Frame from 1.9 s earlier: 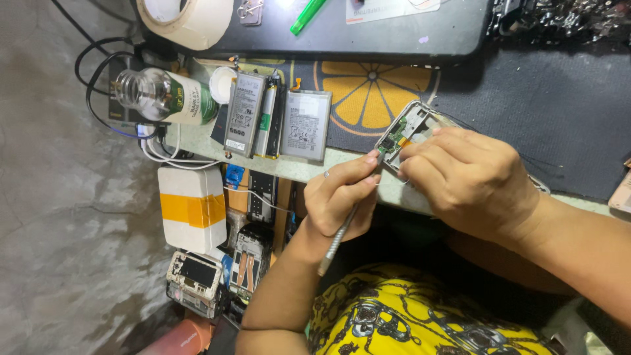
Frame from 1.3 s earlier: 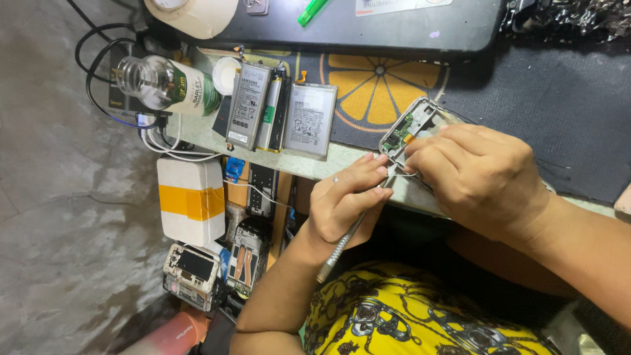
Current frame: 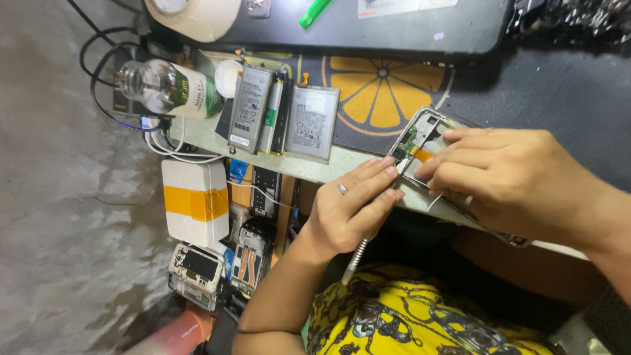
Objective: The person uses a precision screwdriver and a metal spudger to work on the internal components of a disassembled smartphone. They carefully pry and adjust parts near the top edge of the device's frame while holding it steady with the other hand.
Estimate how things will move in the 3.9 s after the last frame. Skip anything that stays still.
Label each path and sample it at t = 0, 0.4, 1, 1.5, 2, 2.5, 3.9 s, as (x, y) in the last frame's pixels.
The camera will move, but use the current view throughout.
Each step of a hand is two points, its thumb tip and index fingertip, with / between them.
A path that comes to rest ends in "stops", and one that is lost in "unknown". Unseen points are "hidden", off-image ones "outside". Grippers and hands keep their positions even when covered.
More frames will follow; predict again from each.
disassembled smartphone frame: (426, 146) (430, 147) (431, 148) (430, 147) (431, 148) (432, 148) (439, 156)
right hand: (453, 189)/(440, 184) (463, 193)/(448, 188) (466, 190)/(451, 189) (458, 193)/(449, 190) (464, 193)/(451, 190) (460, 199)/(450, 189) (480, 201)/(456, 191)

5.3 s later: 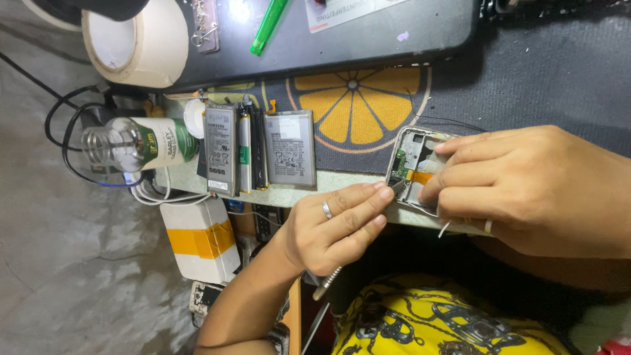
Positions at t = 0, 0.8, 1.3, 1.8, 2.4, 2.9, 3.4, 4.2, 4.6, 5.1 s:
disassembled smartphone frame: (422, 166) (414, 167) (410, 165) (397, 158) (418, 150) (421, 149) (418, 150) (416, 147) (418, 145) (421, 143)
metal pry tool with blade: (337, 270) (386, 216) (394, 228) (359, 298) (292, 222) (322, 227) (377, 263) (368, 251) stops
left hand: (377, 217)/(373, 215) (387, 191)/(400, 168) (389, 210)/(393, 204) (389, 271)/(379, 233) (337, 193)/(319, 190) (341, 203)/(337, 204) (372, 206)/(374, 232) (374, 222)/(363, 242) (373, 219)/(363, 238) (376, 216)/(365, 239)
right hand: (459, 219)/(455, 207) (452, 223)/(440, 212) (443, 219)/(435, 204) (445, 214)/(394, 207) (416, 212)/(393, 198) (428, 213)/(394, 194) (426, 216)/(395, 192) (439, 210)/(398, 192) stops

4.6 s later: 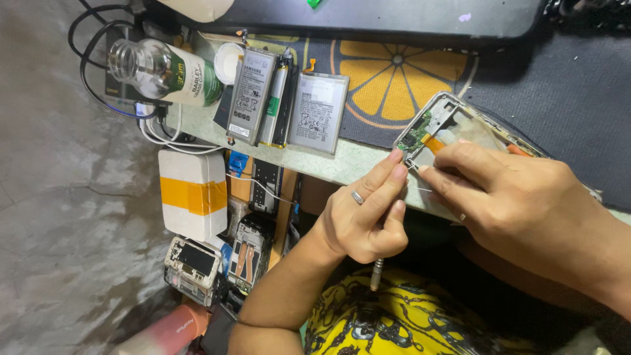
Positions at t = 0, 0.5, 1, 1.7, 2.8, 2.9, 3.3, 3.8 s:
disassembled smartphone frame: (459, 130) (461, 131) (461, 130) (444, 162) (458, 178) (458, 178) stops
metal pry tool with blade: (387, 227) (390, 228) (381, 225) (377, 223) (376, 220) (381, 222) (381, 223) (385, 229)
left hand: (397, 197)/(384, 213) (400, 195)/(386, 215) (394, 189)/(385, 201) (398, 190)/(388, 195) (399, 190)/(394, 189) (401, 192)/(397, 191) (410, 188)/(397, 192) (414, 176)/(405, 179)
right hand: (465, 200)/(427, 172) (466, 200)/(430, 172) (465, 198)/(427, 170) (452, 199)/(451, 153) (457, 164)/(439, 141) stops

